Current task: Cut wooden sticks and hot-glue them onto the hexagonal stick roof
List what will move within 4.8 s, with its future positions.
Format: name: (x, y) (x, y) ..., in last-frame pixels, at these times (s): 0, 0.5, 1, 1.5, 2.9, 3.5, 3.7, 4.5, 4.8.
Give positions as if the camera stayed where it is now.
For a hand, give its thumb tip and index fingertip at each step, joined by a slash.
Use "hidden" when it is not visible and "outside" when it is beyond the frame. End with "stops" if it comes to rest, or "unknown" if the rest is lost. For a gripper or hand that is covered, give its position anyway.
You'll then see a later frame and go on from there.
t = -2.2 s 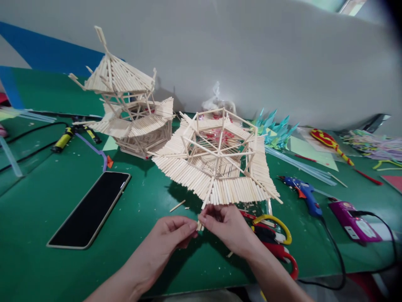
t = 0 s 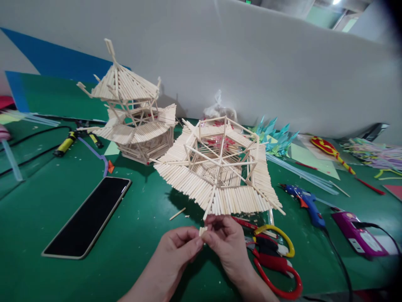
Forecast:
bunch of short wooden sticks: (203, 232) (202, 237) (201, 235) (202, 237) (200, 242) (199, 236) (198, 237) (200, 247) (201, 246)
left hand: (206, 236)/(207, 239) (206, 243)/(206, 251) (200, 229)/(204, 249) (203, 234)/(205, 250) (204, 246)/(206, 254) (204, 244)/(209, 243) (203, 247)/(209, 245) (211, 252)/(216, 248) (211, 250)/(217, 244)
right hand: (203, 236)/(205, 224) (199, 241)/(202, 238) (198, 226)/(204, 231) (198, 228)/(204, 231) (194, 234)/(202, 238) (194, 237)/(196, 241) (193, 244)/(194, 241) (201, 243)/(202, 249) (202, 242)/(204, 250)

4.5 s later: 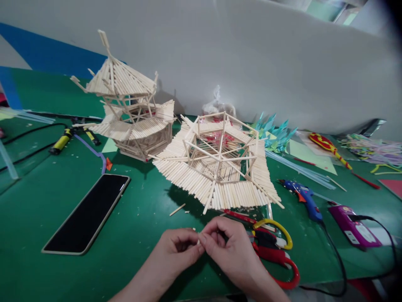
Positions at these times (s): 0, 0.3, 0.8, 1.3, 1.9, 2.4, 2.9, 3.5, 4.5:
red and yellow handled scissors: (266, 243) (266, 243) (266, 243) (259, 240) (259, 241) (247, 250) (228, 254) (223, 250) (223, 250)
bunch of short wooden sticks: (200, 241) (201, 240) (201, 231) (202, 231) (196, 231) (193, 227) stops
left hand: (211, 245)/(216, 242) (210, 243)/(217, 238) (208, 232)/(210, 242) (208, 230)/(209, 243) (201, 233)/(203, 240) (195, 230)/(198, 233) (185, 235)/(192, 231) (182, 239)/(190, 233) (185, 234)/(192, 227)
right hand: (200, 237)/(202, 242) (202, 236)/(203, 243) (249, 234)/(245, 229) (280, 258)/(262, 229) (278, 258)/(266, 234) (256, 271)/(249, 238) (231, 279)/(232, 241) (228, 277)/(231, 236) (228, 273)/(225, 246)

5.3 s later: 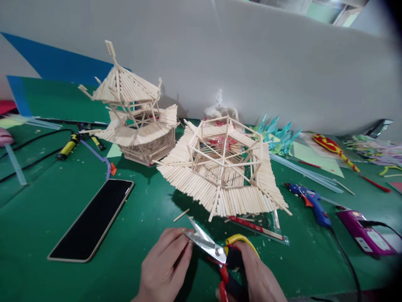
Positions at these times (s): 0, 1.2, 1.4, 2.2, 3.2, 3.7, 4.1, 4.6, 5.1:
red and yellow handled scissors: (226, 258) (226, 263) (226, 263) (226, 264) (237, 251) (233, 258) (232, 262) (231, 263) (229, 266)
bunch of short wooden sticks: (191, 236) (194, 237) (193, 237) (194, 239) (192, 222) (201, 236) (203, 237) (199, 239) (197, 242)
left hand: (187, 242)/(195, 240) (189, 247)/(200, 242) (189, 246)/(201, 241) (188, 247)/(200, 240) (190, 223)/(191, 228) (201, 241)/(207, 237) (200, 244)/(211, 248) (199, 247)/(214, 240) (195, 250)/(210, 248)
right hand: (228, 283)/(230, 245) (228, 289)/(229, 261) (229, 286)/(229, 259) (228, 285)/(228, 260) (239, 271)/(238, 255) (236, 284)/(234, 258) (234, 283)/(229, 256) (233, 293)/(231, 258) (243, 284)/(230, 263)

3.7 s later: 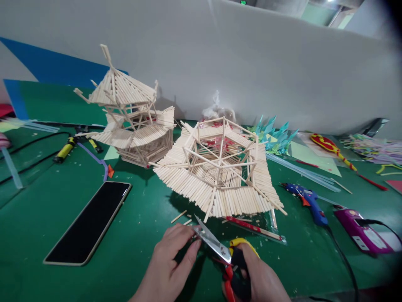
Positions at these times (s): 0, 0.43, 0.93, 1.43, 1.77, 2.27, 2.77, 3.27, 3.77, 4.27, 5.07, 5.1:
red and yellow handled scissors: (231, 259) (229, 263) (228, 264) (226, 267) (226, 267) (234, 259) (234, 264) (245, 255) (261, 265) (265, 265) (266, 260) (266, 259)
bunch of short wooden sticks: (197, 237) (199, 239) (195, 241) (193, 244) (193, 244) (193, 239) (194, 242) (198, 256) (192, 229) stops
left hand: (198, 243)/(203, 239) (196, 245)/(206, 249) (195, 249)/(209, 242) (190, 252)/(204, 250) (191, 251)/(205, 251) (192, 244)/(198, 246) (195, 240)/(195, 263) (195, 259)/(203, 259) (185, 235)/(196, 228) (186, 219)/(188, 217) (190, 230)/(189, 224) (190, 231)/(189, 224)
right hand: (232, 285)/(231, 259) (231, 285)/(226, 257) (229, 294)/(228, 259) (240, 285)/(227, 265) (236, 282)/(227, 266) (239, 284)/(230, 258) (234, 283)/(237, 260) (245, 268)/(247, 258) (267, 287)/(264, 264) (269, 281)/(267, 272) (273, 273)/(268, 258) (272, 273)/(267, 255)

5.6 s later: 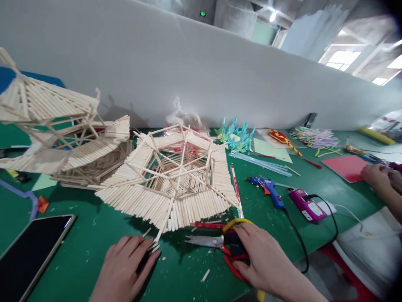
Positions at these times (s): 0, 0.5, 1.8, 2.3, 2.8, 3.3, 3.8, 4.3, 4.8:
bunch of short wooden sticks: (155, 248) (155, 250) hidden (174, 265) (146, 251) (149, 255) (151, 260) (154, 265) (160, 263)
thin wooden stick: (146, 232) (146, 232) (146, 232) (146, 232) (146, 232) (147, 234) (138, 240) (148, 285) (161, 268)
thin wooden stick: hidden hidden hidden (195, 273) (177, 237) hidden hidden hidden hidden
left hand: (157, 254)/(155, 244) (152, 242)/(151, 248) unknown
right hand: (242, 259)/(233, 231) (224, 202)/(224, 195) (226, 191)/(226, 186) (198, 252)/(200, 251) (183, 241)/(177, 240) (174, 248)/(171, 244) (167, 254)/(161, 250) (154, 262)/(157, 266) (163, 256)/(163, 264)

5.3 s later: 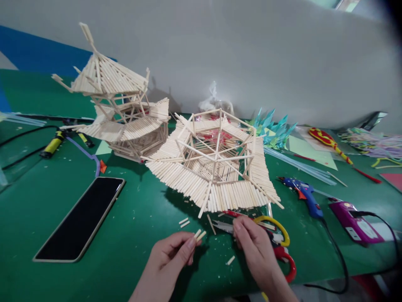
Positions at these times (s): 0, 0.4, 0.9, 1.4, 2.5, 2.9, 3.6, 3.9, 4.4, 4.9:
red and yellow handled scissors: (270, 237) (255, 238) (255, 239) (248, 255) (242, 264) (244, 254) (261, 235) stops
bunch of short wooden sticks: (198, 234) (192, 228) (191, 227) (194, 232) (198, 246) (204, 243) (218, 246) (216, 242) stops
thin wooden stick: (200, 238) (191, 238) (189, 237) (195, 236) (199, 250) (201, 253) (219, 254) (215, 254) stops
left hand: (198, 237)/(200, 251) (191, 233)/(198, 241) (191, 231)/(196, 235) (195, 236)/(199, 235) (200, 250)/(203, 253) (205, 243)/(207, 257) (224, 251)/(224, 262) (220, 244)/(223, 267) (222, 247)/(227, 268) (223, 250)/(226, 269)
right hand: (235, 223)/(237, 238) (273, 250)/(259, 227) (273, 255)/(262, 233) (258, 282)/(250, 245) (245, 286)/(242, 267) (247, 266)/(245, 261) (230, 254)/(225, 250) (218, 244)/(216, 249) stops

